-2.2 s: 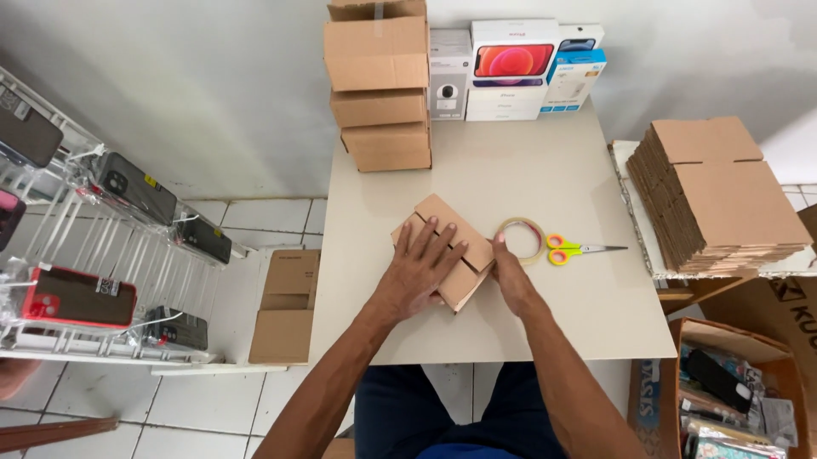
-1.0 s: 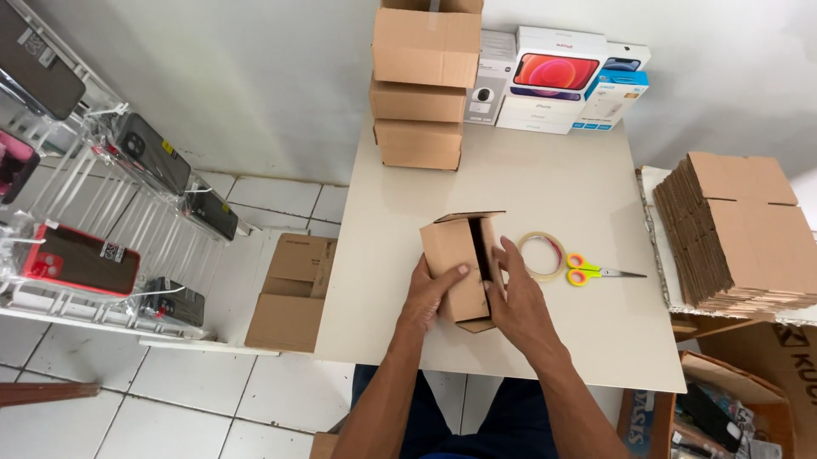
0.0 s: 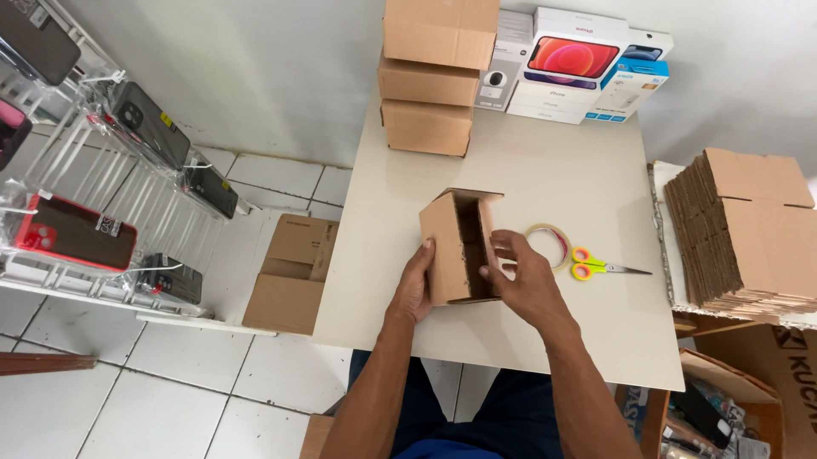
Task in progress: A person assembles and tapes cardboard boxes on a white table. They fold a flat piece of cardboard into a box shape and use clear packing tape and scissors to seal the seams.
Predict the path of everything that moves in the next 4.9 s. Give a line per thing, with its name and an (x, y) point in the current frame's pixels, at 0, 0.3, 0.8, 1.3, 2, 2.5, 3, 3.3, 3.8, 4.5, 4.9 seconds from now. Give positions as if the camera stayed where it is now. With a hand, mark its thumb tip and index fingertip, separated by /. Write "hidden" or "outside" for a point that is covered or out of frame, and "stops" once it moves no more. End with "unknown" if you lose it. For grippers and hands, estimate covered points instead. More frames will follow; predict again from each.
small brown cardboard box: (461, 249) (460, 254) (467, 262) (474, 265) (474, 278) (475, 271) (465, 265) (466, 267) (477, 272) (467, 269) (460, 271)
left hand: (436, 232)/(445, 230) (429, 239)/(450, 231) (420, 249)/(444, 245) (426, 248)/(456, 255) (422, 256)/(445, 261) (422, 248)/(450, 247) (421, 242)/(452, 238) (423, 249)/(452, 246) (433, 243)/(458, 245) (426, 249)/(455, 248) (435, 255)/(459, 254)
right hand: (485, 271)/(494, 235) (502, 270)/(490, 242) (519, 275)/(510, 248) (467, 304)/(452, 277) (429, 277)/(493, 228) (436, 271)/(523, 211) (458, 318)/(458, 251) (460, 285)/(504, 232) (476, 283)/(529, 229) (463, 288)/(481, 236) (467, 274)/(492, 230)

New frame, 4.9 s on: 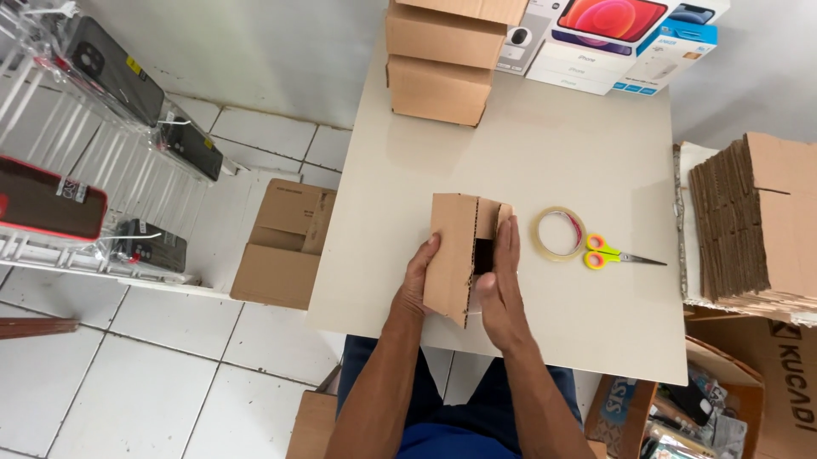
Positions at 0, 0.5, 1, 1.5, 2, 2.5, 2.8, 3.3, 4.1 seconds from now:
small brown cardboard box: (467, 256) (467, 254) (471, 251) (476, 243) (485, 232) (483, 212) (475, 212) (483, 215) (486, 211)
left hand: (439, 235)/(464, 233) (440, 236)/(461, 233) (453, 228)/(463, 226) (472, 227)/(419, 202) (484, 229)/(452, 188) (479, 201)/(454, 172) (474, 208)/(444, 194) (482, 253)/(468, 206) (489, 255)/(487, 195)
right hand: (483, 270)/(507, 214) (484, 258)/(509, 222) (436, 286)/(497, 233) (503, 241)/(482, 236) (523, 230)/(513, 219) (505, 237)/(486, 209) (463, 248)/(487, 204) (504, 258)/(486, 201) (489, 260)/(512, 184)

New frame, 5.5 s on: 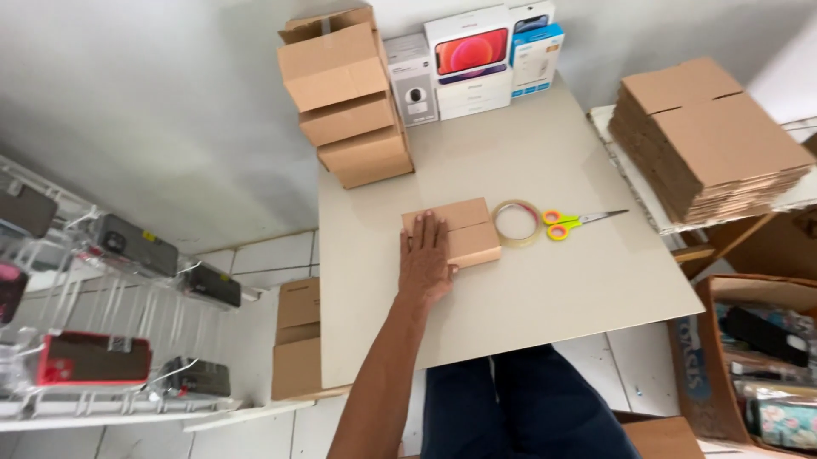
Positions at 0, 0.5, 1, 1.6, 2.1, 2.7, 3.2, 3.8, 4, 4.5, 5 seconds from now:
small brown cardboard box: (452, 237) (451, 238) (456, 239) (457, 241) (453, 238) (454, 240) (462, 262) (470, 259) (472, 262) (491, 264) (493, 261)
roll of clear tape: (516, 222) (516, 222) (516, 222) (516, 222) (516, 222) (516, 222) (516, 222) (531, 221) (530, 202) (524, 198) (524, 198)
yellow and orange scissors: (573, 222) (573, 222) (573, 222) (573, 222) (573, 222) (573, 222) (573, 222) (586, 214) (587, 195) (578, 188) (578, 188)
left hand: (457, 267)/(444, 222) (453, 268)/(442, 223) (458, 272)/(448, 226) (464, 271)/(453, 228) (449, 243)/(449, 227) (431, 238)/(432, 222) (439, 255)/(434, 242) (449, 253)/(436, 238) (451, 256)/(437, 240) (470, 256)/(452, 239) (501, 304)/(476, 251)

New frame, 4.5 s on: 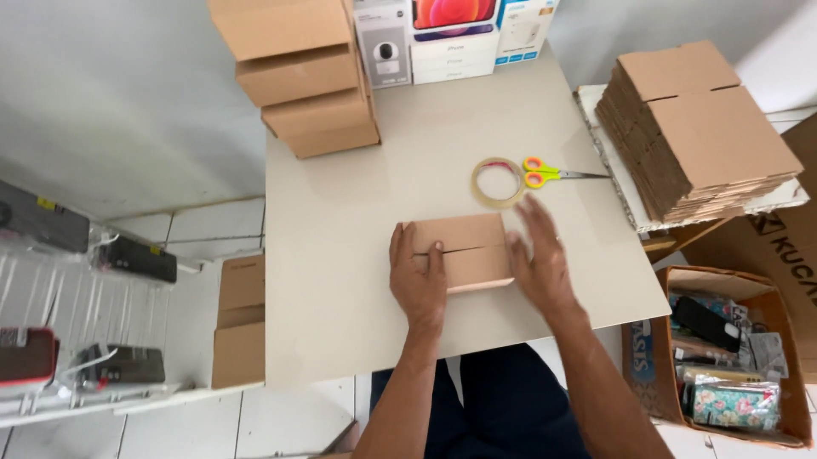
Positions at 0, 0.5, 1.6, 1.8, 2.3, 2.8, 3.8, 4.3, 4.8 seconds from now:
small brown cardboard box: (457, 254) (459, 249) (458, 248) (457, 250) (457, 252) (457, 248) (462, 246) (462, 248) (467, 241)
left hand: (435, 244)/(415, 224) (465, 297)/(441, 237) (457, 288)/(428, 229) (451, 290)/(427, 235) (451, 290)/(438, 244) (452, 288)/(438, 238) (461, 287)/(447, 244) (470, 279)/(448, 246) (483, 276)/(456, 227)
right hand: (510, 233)/(515, 203) (466, 290)/(467, 242) (467, 296)/(486, 219) (463, 294)/(489, 222) (475, 291)/(471, 234) (459, 290)/(472, 226) (504, 237)/(507, 222) (485, 213)/(483, 207) (491, 210)/(485, 203)

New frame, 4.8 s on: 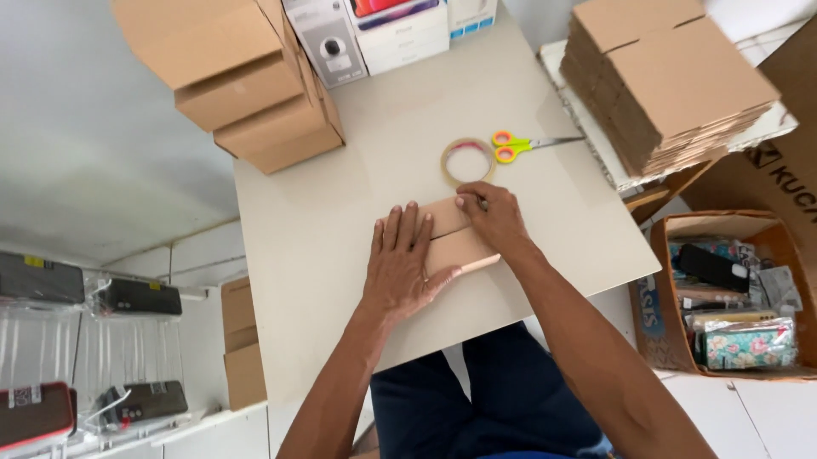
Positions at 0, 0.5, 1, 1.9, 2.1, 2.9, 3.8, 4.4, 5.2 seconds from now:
small brown cardboard box: (443, 237) (407, 258) (406, 255) (400, 247) (398, 250) (386, 250) stops
roll of clear tape: (468, 164) (465, 171) (462, 156) (568, 225) (579, 231) (526, 236) (476, 273) (473, 327) (490, 347)
left hand: (461, 271)/(430, 226) (431, 282)/(391, 247) (425, 284)/(386, 238) (411, 276)/(380, 225) (419, 280)/(407, 224) (466, 312)/(434, 237) (467, 317)/(488, 302) (456, 311)/(491, 301) (465, 385)/(504, 377)
right hand: (464, 202)/(456, 196) (481, 202)/(473, 184) (486, 178)/(479, 171) (603, 274)/(603, 261) (613, 283)/(617, 271) (594, 278)/(581, 264) (521, 321)/(535, 258) (496, 361)/(513, 323) (526, 349)/(549, 333)

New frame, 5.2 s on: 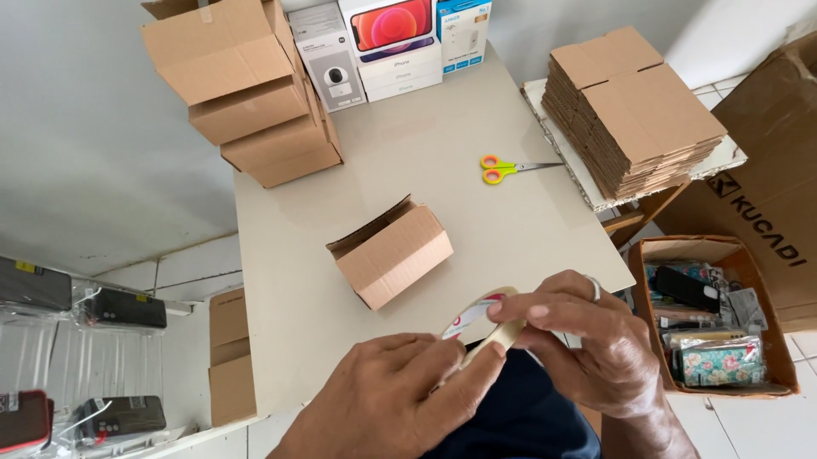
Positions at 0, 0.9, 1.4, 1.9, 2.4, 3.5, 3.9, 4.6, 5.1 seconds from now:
roll of clear tape: (483, 329) (471, 348) (471, 362) (457, 375) (448, 373) (429, 377) (443, 344) (437, 359) (428, 365)
left hand: (460, 362)/(496, 350) (483, 385)/(469, 386) (471, 371)/(491, 352) (468, 378)/(451, 344) (462, 368)/(445, 340) (449, 349)/(442, 337) (482, 373)/(452, 300) (451, 326)/(451, 319) (446, 328)/(442, 320)
right hand: (514, 332)/(535, 311) (508, 360)/(530, 337) (505, 363)/(508, 359) (472, 399)/(478, 367) (465, 389)/(482, 359) (466, 344)/(457, 345) (459, 315)/(457, 322) (445, 305)/(445, 302) (436, 339)/(422, 314)

